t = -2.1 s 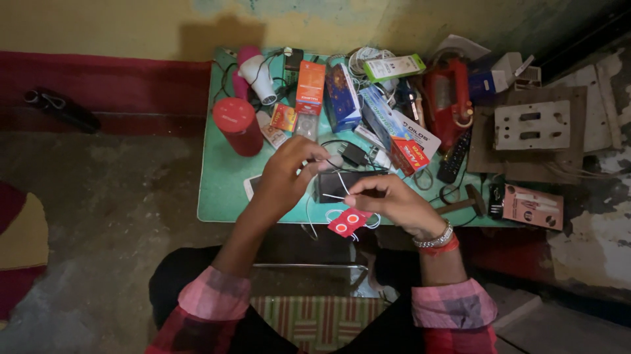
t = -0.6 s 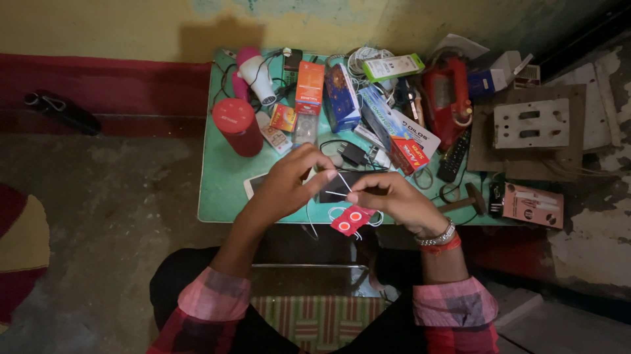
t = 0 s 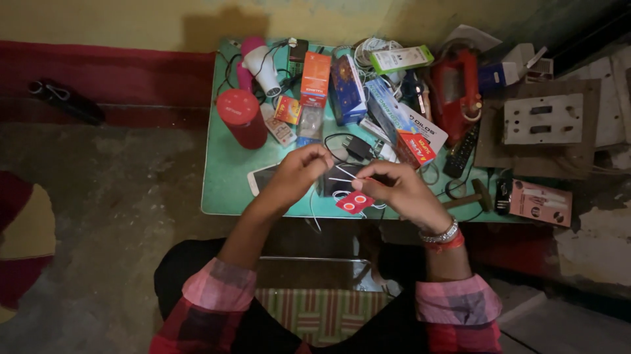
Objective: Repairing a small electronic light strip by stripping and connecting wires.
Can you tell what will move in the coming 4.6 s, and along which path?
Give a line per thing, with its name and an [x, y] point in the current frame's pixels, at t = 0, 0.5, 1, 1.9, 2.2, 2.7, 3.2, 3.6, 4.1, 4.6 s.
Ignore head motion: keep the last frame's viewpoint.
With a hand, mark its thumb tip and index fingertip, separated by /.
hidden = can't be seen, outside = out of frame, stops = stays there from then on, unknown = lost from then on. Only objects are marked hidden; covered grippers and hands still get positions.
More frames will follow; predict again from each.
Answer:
red LED module strip with white wires: [357, 202] [363, 199] [365, 199] [364, 200] [357, 197] [348, 164] [335, 167] [331, 174] [325, 176] [336, 192]
left hand: [329, 163]/[331, 166] [332, 163]/[333, 150] [334, 168]/[334, 158] [333, 169]/[330, 160] [320, 163]/[322, 163] [329, 167]/[326, 152] [332, 174]/[327, 160] [334, 181]/[328, 165] [328, 176]/[322, 168] [338, 191]/[338, 182]
right hand: [357, 186]/[356, 185] [366, 178]/[363, 181] [367, 176]/[364, 179] [367, 178]/[361, 178] [360, 178]/[357, 180] [371, 145]/[364, 146] [357, 160]/[350, 156] [348, 166]/[343, 161] [353, 167]/[347, 162] [446, 112]/[448, 104]

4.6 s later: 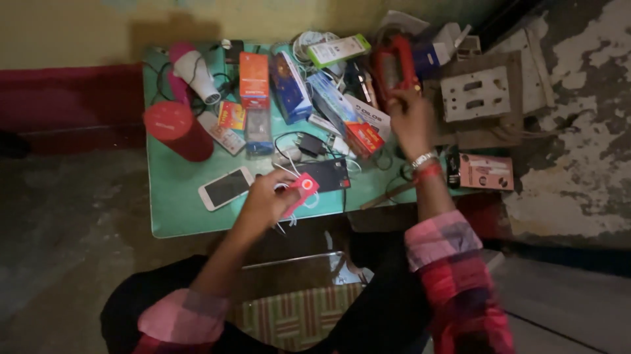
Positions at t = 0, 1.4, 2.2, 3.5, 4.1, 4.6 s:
red LED module strip with white wires: [298, 194] [269, 154] [277, 165] [236, 143] [242, 142] [261, 156]
blue-handled scissors: hidden [371, 126] [295, 179] [310, 158] [286, 190] [287, 190]
left hand: [299, 192]/[299, 183] [265, 148]/[264, 139] [273, 155]/[273, 150] [238, 149]/[225, 123] [244, 152]/[227, 127] [261, 157]/[259, 145]
right hand: [393, 101]/[393, 93] [387, 107]/[371, 122] [297, 180]/[285, 165] [303, 176]/[296, 157] [293, 218]/[277, 198] [291, 215]/[277, 193]

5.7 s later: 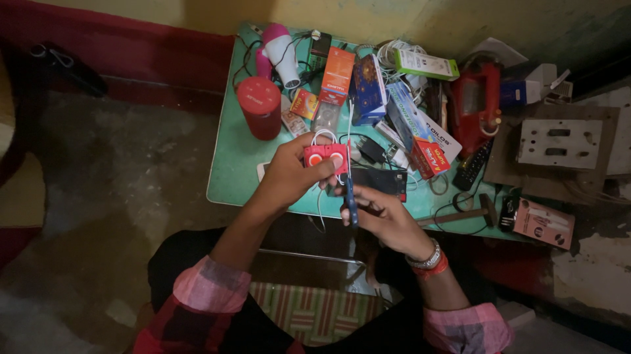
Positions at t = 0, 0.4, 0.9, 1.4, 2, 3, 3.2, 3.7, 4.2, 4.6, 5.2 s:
red LED module strip with white wires: [333, 159] [335, 161] [333, 161] [335, 160] [335, 160] [342, 166] [327, 146] [349, 165] [360, 162] [362, 160] [332, 134]
blue-handled scissors: [350, 191] [352, 193] [351, 191] [350, 192] [348, 192] [369, 192] [389, 176] [409, 160] [437, 154] [437, 154] [370, 181]
left hand: [337, 161]/[339, 151] [336, 165]/[339, 156] [336, 165]/[336, 151] [338, 162]/[338, 151] [338, 163]/[337, 153] [340, 169]/[342, 157] [324, 148]/[322, 138] [348, 168]/[347, 154] [345, 163]/[340, 154] [342, 161]/[340, 148] [321, 145]/[309, 114]
right hand: [350, 213]/[336, 190] [351, 214]/[338, 193] [351, 213]/[337, 193] [349, 211]/[368, 199] [346, 212]/[366, 202] [362, 215]/[384, 204] [375, 198]/[384, 188] [379, 172]/[389, 153] [403, 161]/[416, 149] [407, 158]/[419, 148] [370, 190]/[367, 173]

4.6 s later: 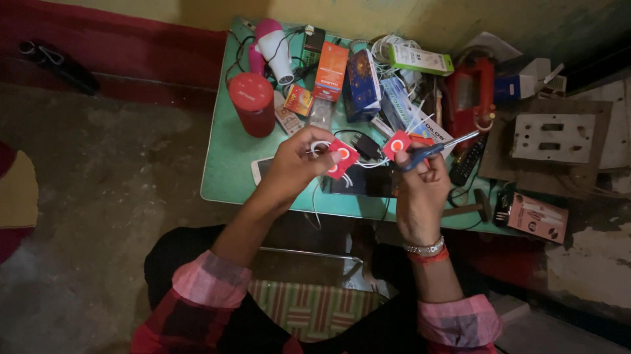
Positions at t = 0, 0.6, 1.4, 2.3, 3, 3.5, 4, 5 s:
red LED module strip with white wires: [357, 157] [327, 131] [332, 144] [338, 151] [332, 150] [331, 149] [335, 152] [339, 155]
blue-handled scissors: [432, 150] [365, 178] [339, 196] [344, 188] stops
left hand: [337, 158]/[335, 145] [316, 142]/[304, 111] [319, 144]/[317, 125] [330, 153]/[327, 138] [327, 151]/[325, 136] [327, 150]/[325, 133] [330, 153]/[329, 137] [333, 158]/[333, 142]
right hand: [402, 155]/[414, 145] [366, 187]/[362, 171] [334, 224]/[328, 197] [338, 212]/[343, 189] [344, 208]/[340, 183] stops

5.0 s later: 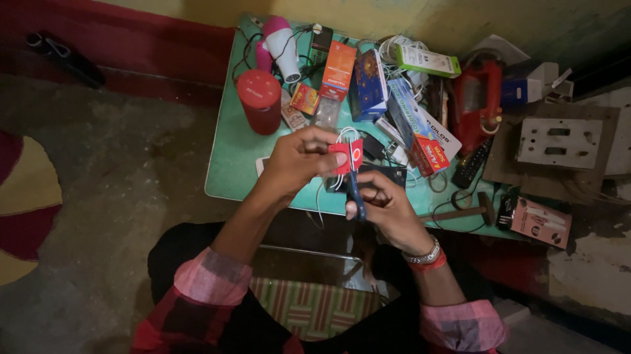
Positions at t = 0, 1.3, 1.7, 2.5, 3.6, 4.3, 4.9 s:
red LED module strip with white wires: [346, 155] [323, 145] [320, 136] [328, 141] [381, 156] [383, 139] [372, 143]
blue-handled scissors: [355, 187] [389, 166] [366, 177] [357, 176] [363, 177] stops
left hand: [340, 158]/[340, 142] [326, 147]/[327, 132] [312, 130]/[314, 119] [306, 128]/[308, 120] [317, 153]/[315, 147] [305, 125]/[302, 117] [299, 122]/[288, 118]
right hand: [351, 208]/[349, 184] [378, 182]/[388, 168] [369, 189]/[377, 178] [370, 189]/[373, 182] [436, 149]/[424, 146] [446, 147]/[440, 148] [441, 150]/[438, 150]

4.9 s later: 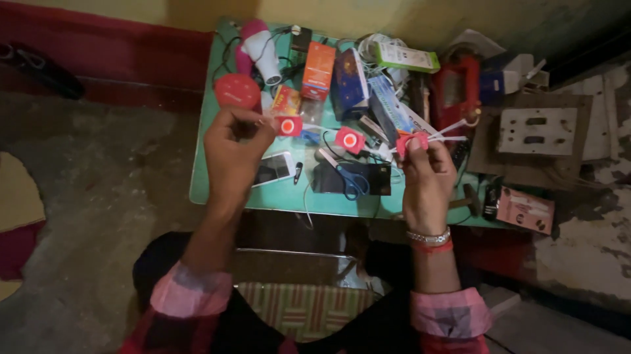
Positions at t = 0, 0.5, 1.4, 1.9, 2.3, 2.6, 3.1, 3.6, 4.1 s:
red LED module strip with white wires: [349, 140] [350, 136] [322, 176] [322, 180] [318, 184] [314, 182] [318, 180] [319, 175] [333, 168]
blue-handled scissors: [346, 175] [346, 175] [346, 175] [346, 175] [338, 167] [304, 138] stops
left hand: [275, 123]/[263, 120] [270, 121]/[259, 113] [266, 165]/[269, 153] [302, 165]/[318, 151] [306, 157]/[316, 151] [284, 137]/[285, 134] [293, 145]/[295, 131] [376, 211]/[377, 209] [365, 176]/[367, 181]
right hand: [418, 143]/[415, 143] [438, 143]/[435, 140] [392, 177]/[391, 172] [390, 177]/[390, 173] [386, 181]/[386, 177] [387, 180]/[386, 175] [387, 175]/[387, 170] [387, 173]/[386, 169] [377, 189]/[373, 181]

